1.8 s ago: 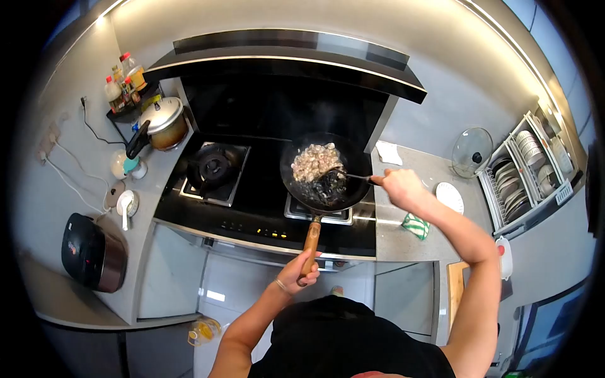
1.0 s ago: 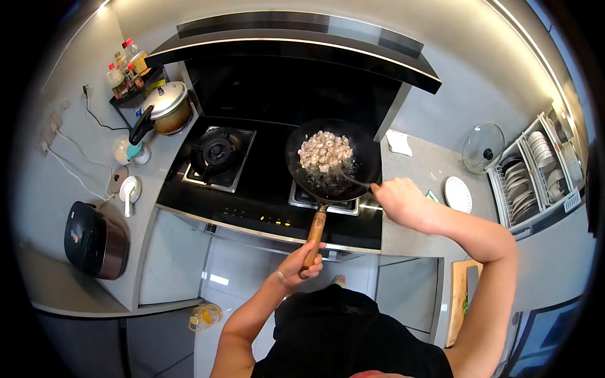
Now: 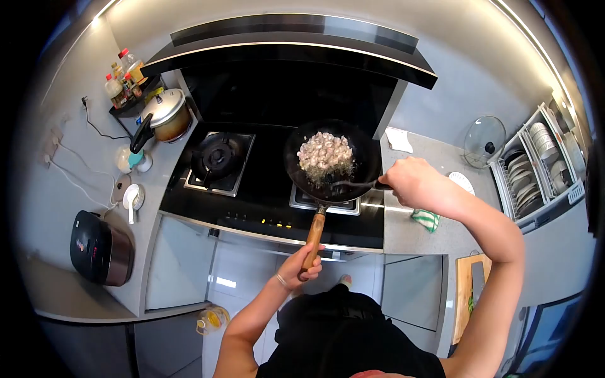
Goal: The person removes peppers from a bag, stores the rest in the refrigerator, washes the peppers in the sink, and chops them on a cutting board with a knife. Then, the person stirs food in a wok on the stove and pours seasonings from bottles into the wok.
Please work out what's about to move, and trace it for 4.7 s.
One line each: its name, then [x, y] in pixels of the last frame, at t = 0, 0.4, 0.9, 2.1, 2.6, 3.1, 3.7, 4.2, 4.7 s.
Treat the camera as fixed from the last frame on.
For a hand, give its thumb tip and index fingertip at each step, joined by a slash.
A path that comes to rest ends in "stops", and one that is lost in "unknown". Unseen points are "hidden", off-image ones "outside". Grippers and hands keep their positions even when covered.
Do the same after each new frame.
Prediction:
metal ladle with red handle: [359, 184] [344, 177] [347, 186] [348, 172] [350, 185] [345, 162] [359, 176] stops
left hand: [311, 243]/[324, 248] [313, 243]/[326, 248] [315, 244]/[328, 248] [313, 244]/[324, 249] [318, 244]/[328, 248] [308, 242]/[320, 249] [287, 238]/[308, 245] [268, 343]/[261, 345] [253, 361]/[255, 360]
right hand: [399, 188]/[395, 187] [375, 191]/[371, 188] [382, 197]/[380, 197] [382, 187]/[367, 175] [385, 190]/[374, 180] [385, 178]/[367, 166] [389, 198]/[387, 186] [362, 285]/[359, 285] [306, 301]/[304, 302]

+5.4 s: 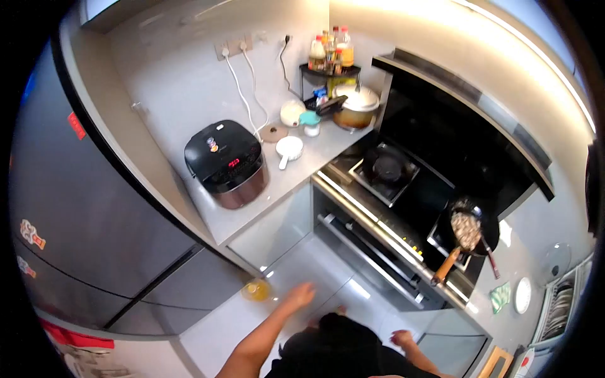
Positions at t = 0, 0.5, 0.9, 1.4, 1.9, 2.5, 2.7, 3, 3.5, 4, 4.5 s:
large soy sauce bottle with red top: [317, 53] [317, 53] [317, 53] [318, 45] [319, 36] [394, 141] [419, 194] [427, 231] [427, 225] [436, 223] [450, 237]
small red spout cap: hidden hidden hidden hidden hidden [409, 121] [438, 190] [451, 231] [452, 220] [462, 218] [479, 234]
left hand: [314, 292]/[311, 286] [349, 183]/[350, 175] [329, 84]/[330, 80] unknown
right hand: [393, 333]/[391, 333] [398, 332]/[395, 331] [400, 285]/[396, 287] unknown

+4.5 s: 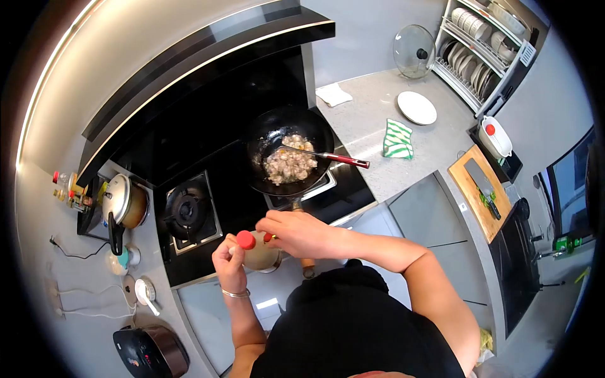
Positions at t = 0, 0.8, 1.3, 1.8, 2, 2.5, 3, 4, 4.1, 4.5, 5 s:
metal ladle with red handle: [320, 154] [320, 154] [319, 155] [327, 148] [333, 163] [339, 170] [337, 170] [351, 154] [340, 156] [337, 146] [319, 174]
large soy sauce bottle with red top: [260, 251] [273, 228] [266, 214] [263, 183] [264, 173] [254, 152] [252, 153] [226, 193] [223, 205] [222, 241] [242, 239]
small red spout cap: [268, 237] [382, 168] hidden hidden hidden hidden hidden [388, 176] [388, 176] [388, 176] hidden
left hand: [242, 246]/[240, 256] [230, 235]/[234, 244] [221, 204]/[223, 211] [257, 145]/[247, 164] [270, 138]/[255, 152] [288, 136]/[276, 140] [285, 137]/[273, 141] [209, 164]/[202, 185] [202, 178]/[197, 200] [186, 224]/[192, 238] [188, 242]/[195, 244]
right hand: [268, 243]/[271, 232] [382, 166]/[387, 163] [364, 161]/[362, 147] [374, 165]/[368, 159] [384, 173]/[379, 174] [384, 179]/[379, 180] [385, 177]/[380, 178] [393, 154]/[391, 158] [383, 154]/[381, 159] [383, 157]/[376, 149] [372, 177]/[373, 167]

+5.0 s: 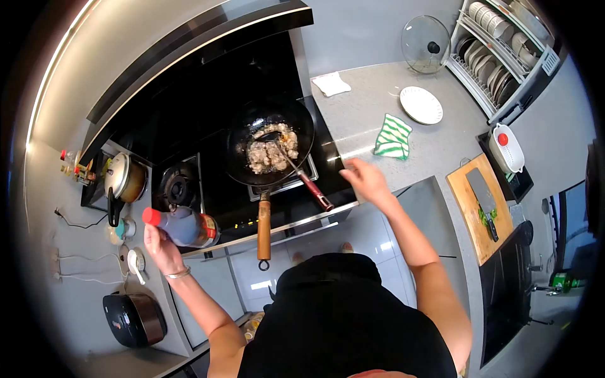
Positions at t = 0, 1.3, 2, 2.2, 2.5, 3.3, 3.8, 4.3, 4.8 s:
large soy sauce bottle with red top: [187, 227] [159, 299] [169, 305] [204, 316] [346, 278] [388, 210] [387, 182] [402, 193] [395, 182]
small red spout cap: hidden [147, 297] [171, 312] [233, 308] [371, 271] [387, 192] [392, 162] [400, 172] [399, 160]
green and white striped cloth: [392, 138] [392, 138] [392, 138] [392, 138] [392, 138] [394, 133] [397, 181] [399, 176] [395, 179]
left hand: [149, 224]/[156, 225] [136, 282]/[145, 286] [154, 299]/[158, 302] [186, 317]/[184, 316] [333, 282]/[315, 288] [364, 208]/[366, 203] [369, 176]/[372, 178] [373, 182]/[377, 193] [371, 176]/[374, 179]
right hand: [345, 177]/[350, 167] [157, 292]/[150, 290] [185, 316]/[177, 305] [233, 324]/[232, 315] [372, 274]/[382, 260] [388, 149]/[389, 141] [402, 174]/[393, 164] [401, 171]/[392, 168] [400, 177]/[391, 181]

